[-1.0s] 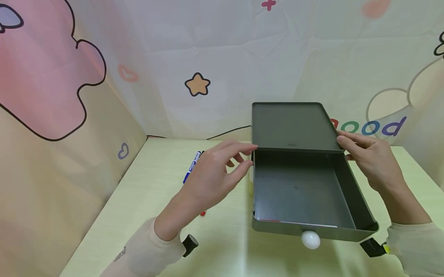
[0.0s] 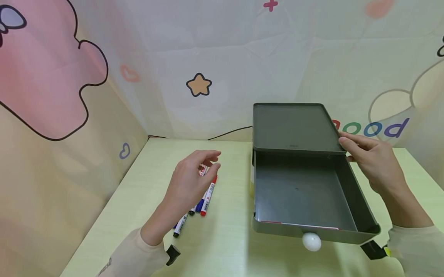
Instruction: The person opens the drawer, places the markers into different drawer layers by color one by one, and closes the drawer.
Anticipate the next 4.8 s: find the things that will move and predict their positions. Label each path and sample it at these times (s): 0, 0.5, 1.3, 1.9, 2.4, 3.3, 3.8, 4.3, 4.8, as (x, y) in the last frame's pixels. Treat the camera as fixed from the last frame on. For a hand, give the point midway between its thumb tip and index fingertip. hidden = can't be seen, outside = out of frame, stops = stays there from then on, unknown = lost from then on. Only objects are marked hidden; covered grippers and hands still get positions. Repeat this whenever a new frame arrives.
white marker with red cap: (209, 196) (209, 196) (209, 196) (209, 196) (209, 196) (218, 191) (218, 190) (220, 189) (212, 187)
left hand: (223, 159) (218, 167) (216, 176) (218, 183) (217, 192) (217, 191) (218, 190) (220, 190) (217, 179)

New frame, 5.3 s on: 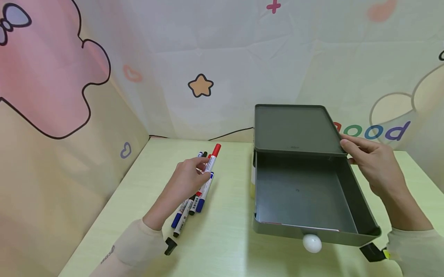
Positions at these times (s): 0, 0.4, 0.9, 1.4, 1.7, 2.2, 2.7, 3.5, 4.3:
white marker with red cap: (209, 168) (206, 162) (207, 154) (225, 150) (239, 150) (274, 158) (301, 176) (306, 196) (306, 223)
left hand: (212, 166) (210, 159) (213, 154) (228, 151) (241, 152) (272, 162) (291, 177) (295, 192) (289, 185)

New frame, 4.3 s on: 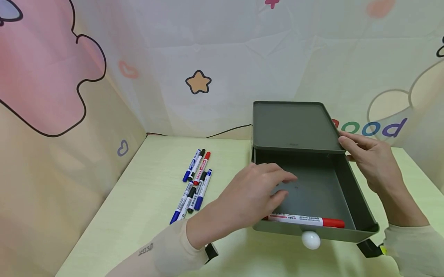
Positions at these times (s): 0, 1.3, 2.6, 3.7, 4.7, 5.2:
left hand: (287, 183) (220, 145) (207, 150) (206, 159) (209, 164) (206, 158)

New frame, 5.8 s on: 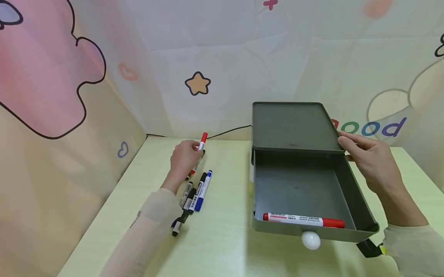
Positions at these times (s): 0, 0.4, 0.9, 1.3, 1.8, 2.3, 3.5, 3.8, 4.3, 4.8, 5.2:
white marker with red cap: (198, 153) (197, 147) (204, 143) (210, 140) (229, 139) (252, 142) (304, 180) (306, 187) (305, 191) (301, 211) (301, 211)
left hand: (205, 148) (204, 142) (210, 138) (217, 136) (235, 135) (257, 141) (303, 179) (304, 185) (303, 189) (298, 185) (284, 172)

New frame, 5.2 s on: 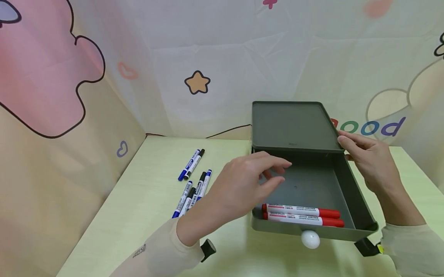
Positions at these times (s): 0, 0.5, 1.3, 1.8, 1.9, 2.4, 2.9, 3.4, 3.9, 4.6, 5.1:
dark green drawer with white knob: (308, 192) (308, 192) (308, 192) (308, 192) (308, 192) (308, 192) (308, 192) (308, 192) (308, 189) (306, 181) (304, 174)
left hand: (283, 172) (254, 159) (245, 187) (260, 212) (265, 218) (291, 232) (304, 235) (309, 236) (310, 229) (310, 212) (307, 198)

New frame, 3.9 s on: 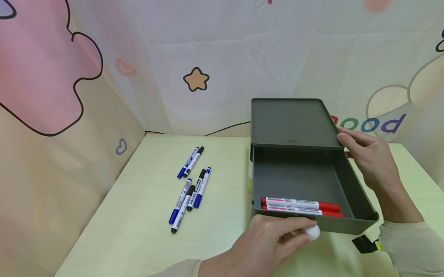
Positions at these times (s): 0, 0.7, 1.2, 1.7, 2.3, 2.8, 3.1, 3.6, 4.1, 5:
dark green drawer with white knob: (308, 186) (305, 178) (303, 171) (302, 166) (299, 161) (298, 159) (297, 157) stops
left hand: (310, 226) (309, 210) (307, 196) (301, 184) (298, 173) (296, 166) (296, 162) (295, 159) (293, 160) (286, 175)

